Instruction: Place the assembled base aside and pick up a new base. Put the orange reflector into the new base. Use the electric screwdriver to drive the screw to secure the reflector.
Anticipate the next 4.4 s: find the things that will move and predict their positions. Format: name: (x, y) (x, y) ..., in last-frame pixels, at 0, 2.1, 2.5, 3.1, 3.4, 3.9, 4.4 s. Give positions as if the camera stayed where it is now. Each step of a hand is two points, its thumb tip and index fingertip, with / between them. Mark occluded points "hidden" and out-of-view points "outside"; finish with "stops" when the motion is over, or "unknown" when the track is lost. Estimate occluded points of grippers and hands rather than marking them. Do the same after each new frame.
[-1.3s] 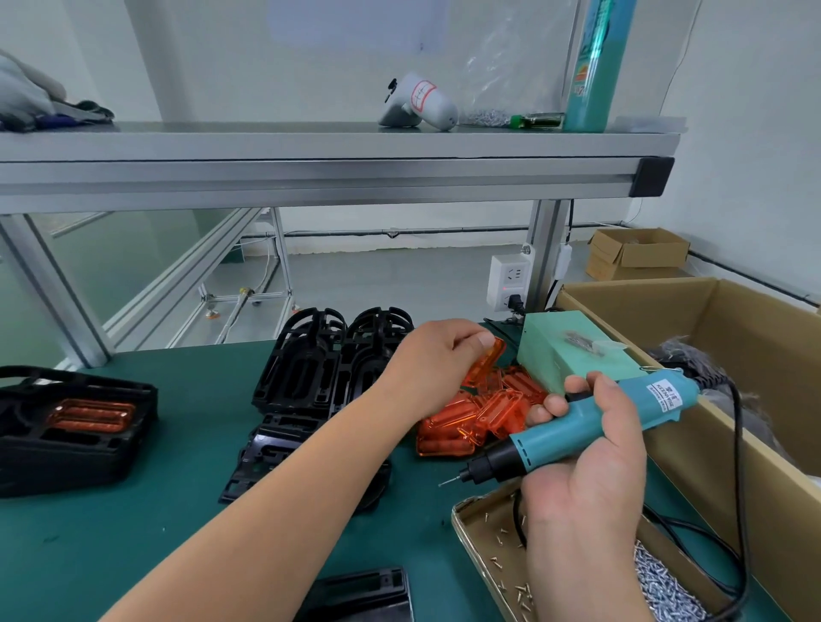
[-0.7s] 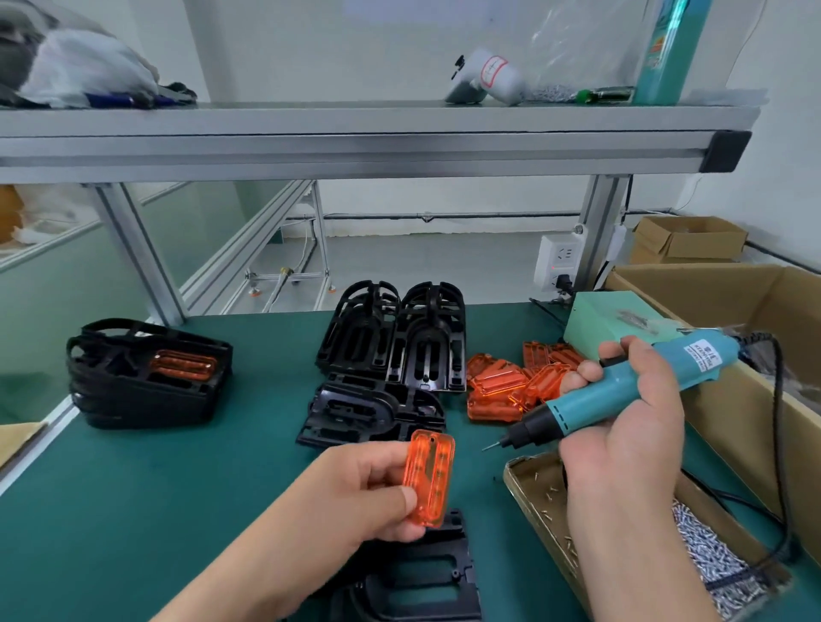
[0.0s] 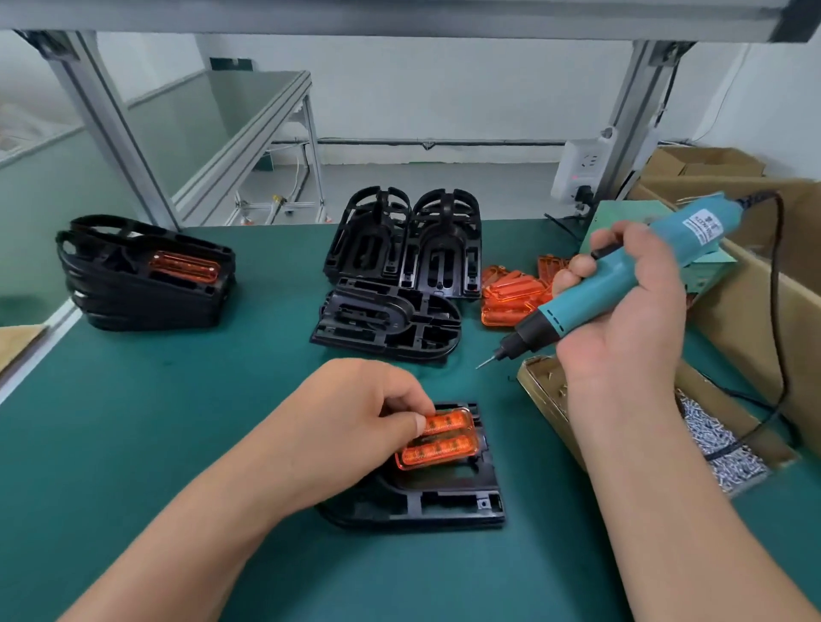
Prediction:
teal electric screwdriver: (616, 278) hidden hidden (739, 274) (726, 245) (611, 277) (609, 280)
orange reflector: (436, 439) hidden (441, 459) stops
small silver screw: hidden hidden hidden hidden hidden (409, 371) (426, 365)
left hand: (421, 415)/(434, 422) (596, 408)/(577, 410) (622, 450)/(614, 447) (602, 435)/(619, 436) (565, 365)/(569, 388) (429, 364)/(419, 371) (433, 359)/(443, 371)

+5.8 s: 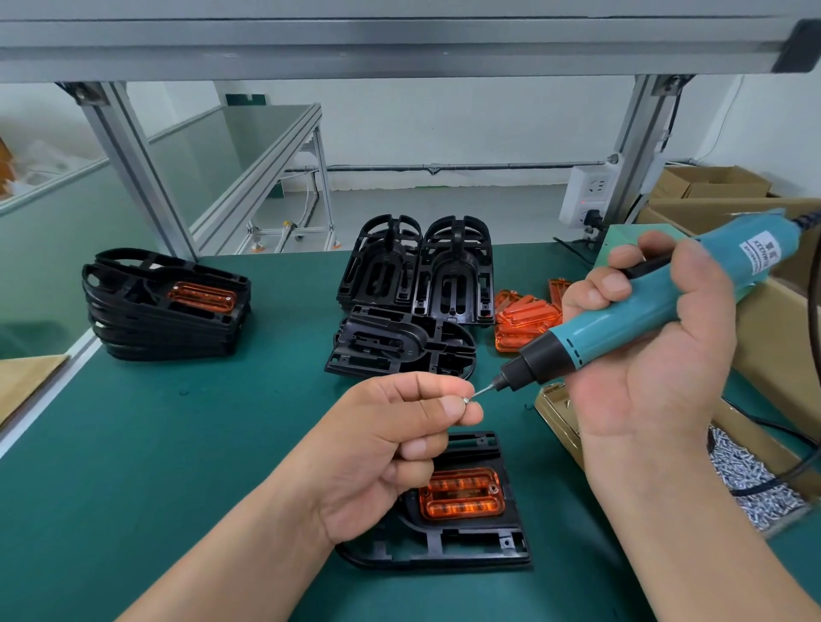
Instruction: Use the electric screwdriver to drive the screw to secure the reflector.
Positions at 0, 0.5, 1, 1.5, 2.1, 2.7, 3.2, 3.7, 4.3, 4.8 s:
left hand: (463, 420)/(472, 400) (464, 420)/(473, 402) (464, 424)/(473, 409) (464, 423)/(473, 409) (463, 423)/(474, 408) (462, 420)/(474, 404) (461, 418)/(474, 407) (464, 420)/(478, 406) (467, 422)/(476, 413) (462, 405)/(474, 430)

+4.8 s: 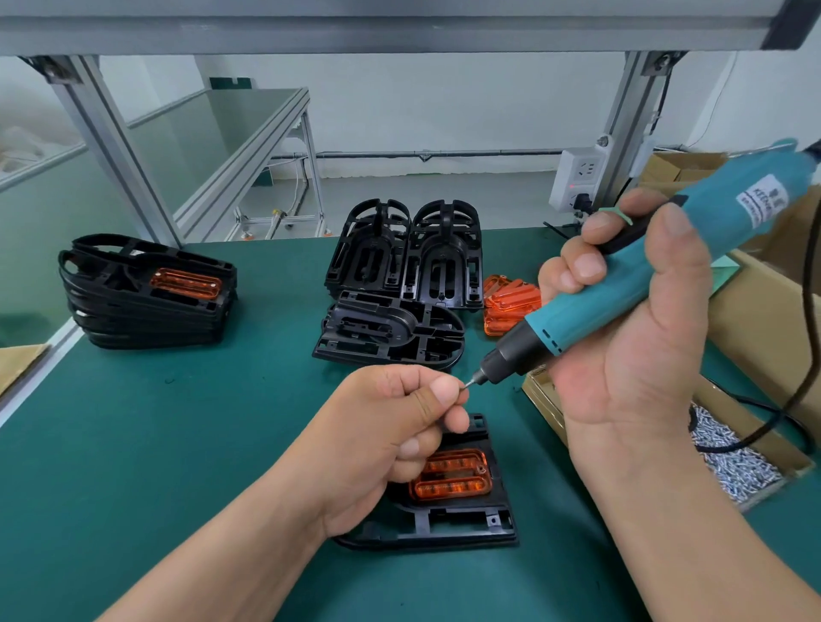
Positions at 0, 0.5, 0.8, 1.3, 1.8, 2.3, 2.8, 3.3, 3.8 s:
teal electric screwdriver: (634, 272) (608, 278) (595, 288) (601, 289) (560, 290) (541, 294) (510, 302) (509, 308) (588, 276)
small silver screw: (462, 389) (464, 401) (465, 408) (466, 422) (482, 464) stops
left hand: (449, 387)/(461, 411) (450, 387)/(458, 402) (450, 389)/(462, 374) (443, 389)/(440, 399) (468, 453)/(450, 399) (467, 452)/(448, 399) (463, 454)/(445, 414) (461, 455)/(438, 418) (460, 401)/(449, 385)
right hand: (636, 219)/(618, 215) (602, 227)/(594, 231) (592, 235)/(584, 242) (593, 237)/(588, 244) (522, 256)/(518, 260) (498, 270)/(496, 269) (452, 324)/(444, 300) (448, 341)/(441, 319) (563, 239)/(547, 238)

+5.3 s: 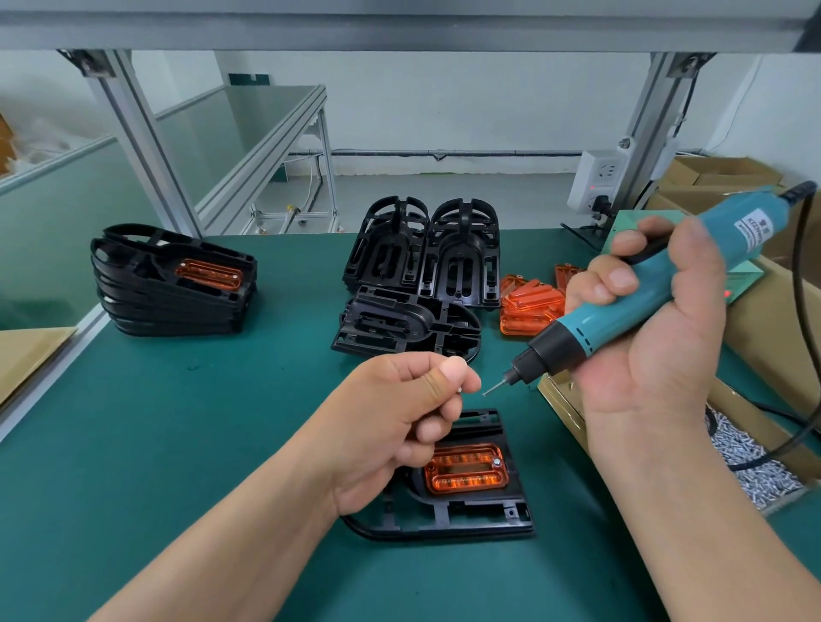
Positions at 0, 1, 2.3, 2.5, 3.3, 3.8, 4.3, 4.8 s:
teal electric screwdriver: (645, 287) (648, 283) (619, 292) (615, 294) (544, 307) (500, 311) (457, 319) (495, 322)
small silver screw: (459, 390) (477, 400) (477, 401) (481, 398) (437, 459) (433, 467) stops
left hand: (461, 371)/(475, 394) (471, 405)/(486, 395) (480, 417)/(478, 391) (481, 407)/(479, 390) (424, 437)/(393, 419) (422, 438)/(390, 420) (414, 434)/(380, 417) (421, 436)/(393, 417)
right hand: (662, 229)/(641, 240) (660, 225)/(639, 234) (620, 235)/(610, 248) (619, 237)/(607, 251) (511, 273)/(507, 273) (448, 309)/(434, 290) (389, 340)/(395, 324) (459, 333)/(423, 301)

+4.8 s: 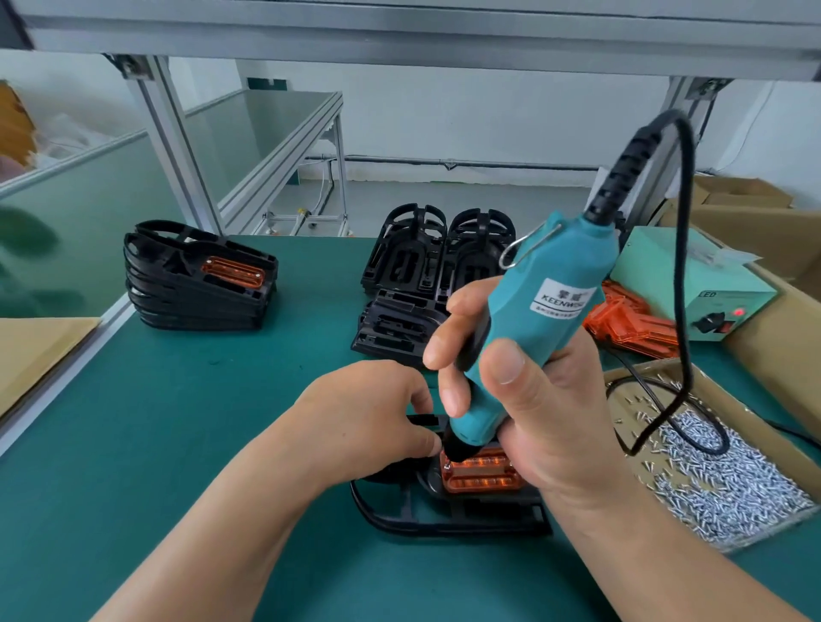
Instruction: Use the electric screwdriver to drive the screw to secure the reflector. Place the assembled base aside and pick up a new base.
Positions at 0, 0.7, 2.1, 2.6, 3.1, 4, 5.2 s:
teal electric screwdriver: (529, 327) (548, 328) (598, 312) (605, 312) (606, 311) (665, 301) hidden
orange reflector: (482, 469) (486, 471) (215, 370) stops
black plastic base: (449, 481) (459, 488) (186, 376) (177, 371) stops
black plastic base: (404, 327) (404, 327) (404, 327) (404, 327) (404, 327) (432, 454) (473, 495)
left hand: (438, 438)/(412, 417) (435, 421)/(416, 414) (170, 334)/(182, 321) (372, 351)/(374, 376) (423, 354)/(403, 373) (392, 429)/(389, 452) unknown
right hand: (496, 336)/(457, 305) (518, 331)/(471, 293) (616, 250)/(580, 257) (620, 250)/(587, 256) (623, 250)/(591, 258) (703, 236)/(664, 242) unknown

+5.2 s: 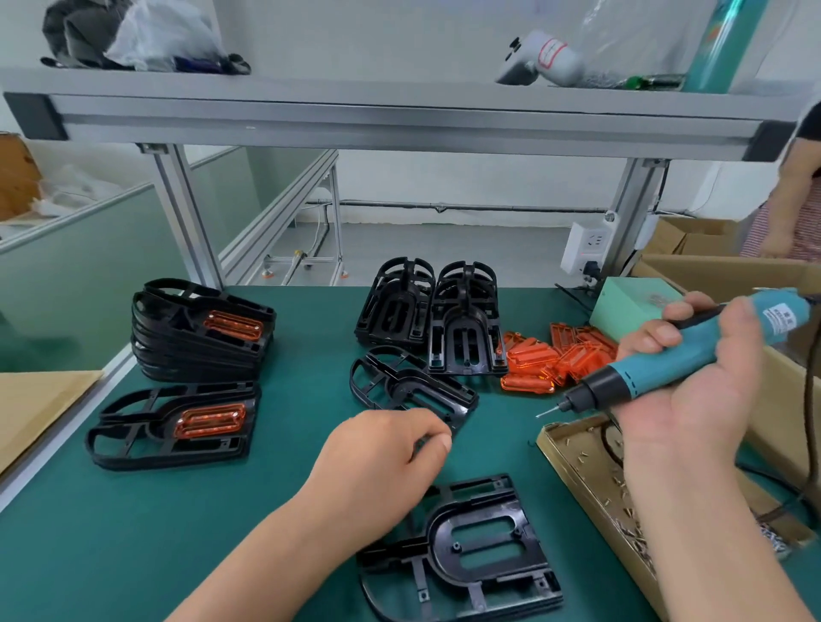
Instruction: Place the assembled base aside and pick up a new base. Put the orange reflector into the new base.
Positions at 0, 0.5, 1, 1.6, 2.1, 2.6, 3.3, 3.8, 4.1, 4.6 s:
teal electric screwdriver: hidden hidden hidden (725, 359) (720, 358) (719, 357) (694, 349) (631, 356) (621, 359) (613, 360)
orange reflector: hidden hidden hidden hidden (525, 385) (519, 387) (468, 510) (471, 526) (472, 514) (417, 532)

